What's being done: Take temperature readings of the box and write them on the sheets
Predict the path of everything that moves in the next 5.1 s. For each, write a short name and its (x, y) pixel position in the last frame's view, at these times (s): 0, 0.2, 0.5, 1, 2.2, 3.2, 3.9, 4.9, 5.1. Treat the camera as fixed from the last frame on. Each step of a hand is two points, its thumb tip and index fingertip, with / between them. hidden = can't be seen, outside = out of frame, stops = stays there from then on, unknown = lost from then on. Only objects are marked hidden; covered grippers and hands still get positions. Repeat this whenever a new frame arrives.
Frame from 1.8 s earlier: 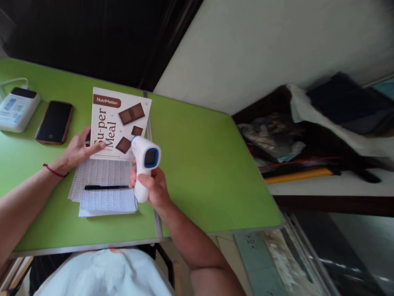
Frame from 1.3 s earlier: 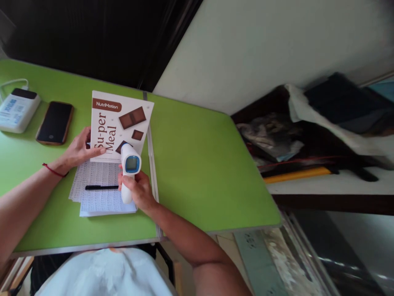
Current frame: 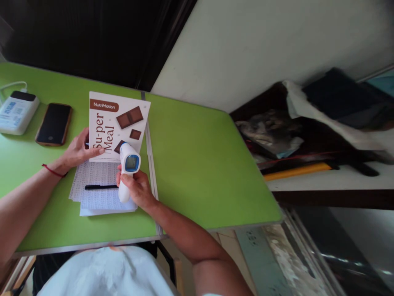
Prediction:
white Super Meal box: (116, 126) (116, 126) (116, 125) (113, 125) (107, 107) stops
white and blue infrared thermometer: (128, 168) (127, 168) (127, 168) (136, 164) (153, 155) stops
black pen: (106, 187) (106, 187) (106, 187) (106, 187) (110, 186) (155, 172) (151, 173) stops
left hand: (106, 151)/(100, 134) (105, 151)/(99, 134) (105, 151)/(99, 135) (104, 147)/(98, 132) (94, 132)/(82, 124) (118, 180)/(122, 166) stops
right hand: (120, 175)/(120, 177) (119, 175)/(120, 177) (119, 175)/(121, 178) (130, 172)/(126, 173) (124, 188)/(124, 183) (134, 166)/(136, 171) stops

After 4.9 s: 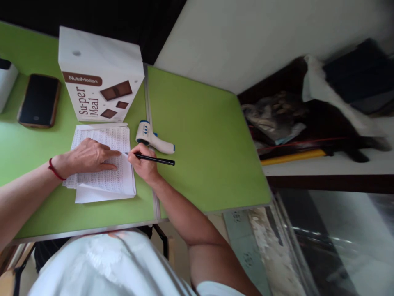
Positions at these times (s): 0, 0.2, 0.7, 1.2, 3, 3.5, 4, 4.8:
white Super Meal box: (100, 76) (100, 76) (100, 76) (100, 76) (100, 79) (94, 68) (111, 99) (111, 100)
white and blue infrared thermometer: (153, 140) (153, 140) (153, 140) (153, 140) (153, 140) (153, 140) (149, 139) (131, 147)
black pen: (151, 159) (151, 159) (151, 160) (154, 158) (141, 170) (101, 171) stops
left hand: (115, 166)/(118, 153) (114, 166)/(118, 153) (114, 166)/(118, 153) (114, 166)/(119, 152) (93, 112)/(72, 81) (89, 108)/(73, 92) (98, 125)/(89, 113) (99, 128)/(90, 116)
right hand: (130, 153)/(133, 158) (130, 152)/(133, 158) (130, 152)/(133, 158) (133, 151)/(135, 157) (131, 154)/(126, 151) (116, 167)/(114, 165) (149, 145)/(154, 130) (122, 158)/(123, 157)

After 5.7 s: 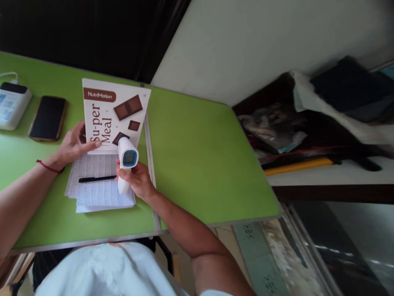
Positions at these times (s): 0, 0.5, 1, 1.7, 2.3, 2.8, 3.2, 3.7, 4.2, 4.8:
white Super Meal box: (114, 116) (114, 115) (113, 115) (113, 115) (113, 115) (110, 109) (101, 97) (96, 90) (94, 88) (111, 101)
white and blue infrared thermometer: (126, 161) (126, 161) (126, 161) (127, 161) (148, 152) (152, 149) (153, 148) (156, 154) stops
black pen: (102, 178) (102, 178) (102, 178) (102, 178) (102, 178) (102, 178) (102, 178) (102, 178) (110, 169) (107, 183)
stack of paper record sheets: (102, 181) (102, 181) (102, 181) (102, 181) (102, 181) (102, 181) (102, 181) (111, 165) (105, 165) (101, 176)
left hand: (103, 144)/(96, 128) (103, 144)/(95, 128) (103, 146)/(94, 126) (104, 146)/(96, 127) (104, 144)/(96, 127) (100, 138)/(92, 121) (97, 129)/(87, 111) (95, 127)/(88, 115) (97, 122)/(82, 103) (101, 128)/(90, 103)
right hand: (116, 171)/(118, 170) (116, 171)/(119, 170) (116, 170)/(119, 169) (115, 170)/(118, 168) (136, 157)/(137, 156) (143, 153)/(143, 156) (147, 156)/(152, 145) (127, 158)/(120, 153) (123, 172)/(121, 172) (118, 187)/(121, 186)

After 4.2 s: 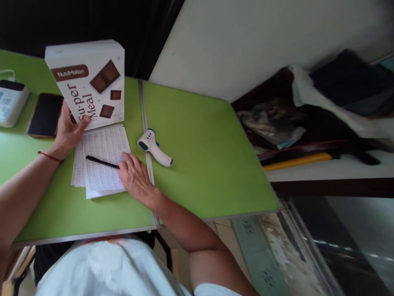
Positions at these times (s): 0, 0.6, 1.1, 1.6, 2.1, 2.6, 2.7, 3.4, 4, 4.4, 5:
white Super Meal box: (90, 84) (107, 96) (107, 107) (107, 113) stops
black pen: (107, 164) (103, 178) (102, 185) (103, 188) (108, 189) (135, 165) (160, 159) (144, 175) stops
stack of paper record sheets: (103, 161) (100, 172) (100, 176) stops
left hand: (94, 119)/(80, 101) (98, 125)/(87, 100) (101, 132)/(92, 113) (103, 135)/(90, 110) (100, 148)/(75, 109) (99, 146)/(77, 129) (109, 157)/(93, 145) (125, 194)/(125, 178) stops
right hand: (121, 168)/(120, 168) (117, 183)/(119, 183) (118, 184)/(120, 183) (121, 181)/(123, 180) (123, 182)/(124, 180) (140, 166)/(139, 165) (150, 160)/(148, 159) (132, 162)/(135, 167) stops

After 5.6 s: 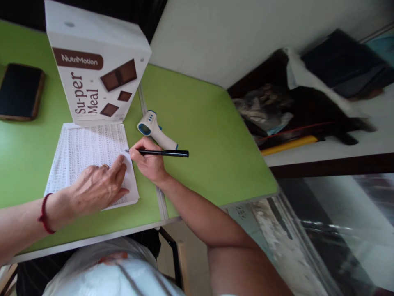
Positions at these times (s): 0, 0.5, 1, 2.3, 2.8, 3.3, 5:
white Super Meal box: (97, 64) (97, 64) (97, 64) (97, 64) (97, 64) (96, 73) (108, 104)
white and blue infrared thermometer: (156, 132) (156, 132) (156, 132) (156, 132) (156, 132) (156, 132) (156, 150)
black pen: (158, 153) (156, 153) (160, 152) (158, 152) (162, 157) (106, 175) (103, 180)
left hand: (123, 187)/(120, 170) (123, 187)/(121, 171) (123, 186)/(120, 171) (123, 188)/(120, 170) (113, 148)/(99, 144) (90, 113)/(73, 86) (95, 135)/(88, 111)
right hand: (131, 148)/(135, 155) (131, 149)/(135, 155) (133, 148)/(138, 154) (133, 148)/(135, 155) (137, 144)/(137, 144) (124, 162)/(116, 162) (147, 163)/(135, 153)

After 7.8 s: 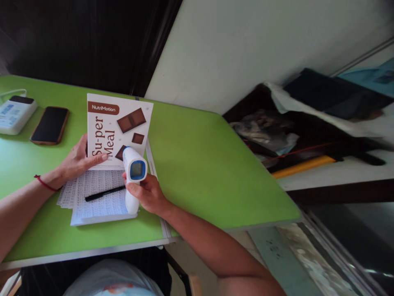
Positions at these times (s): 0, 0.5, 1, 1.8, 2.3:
white Super Meal box: (118, 132) (118, 132) (103, 112) stops
white and blue infrared thermometer: (134, 175) (171, 149) (156, 150) (159, 155) (159, 155)
black pen: (110, 192) (110, 192) (110, 192) (111, 191) (175, 174)
left hand: (108, 157)/(103, 140) (108, 157)/(103, 137) (101, 145)/(95, 133) (99, 138)/(89, 125) (104, 153)/(99, 145)
right hand: (124, 185)/(126, 187) (159, 160)/(153, 162) (153, 157)/(157, 150) (128, 187)/(126, 185) (144, 164)/(148, 164)

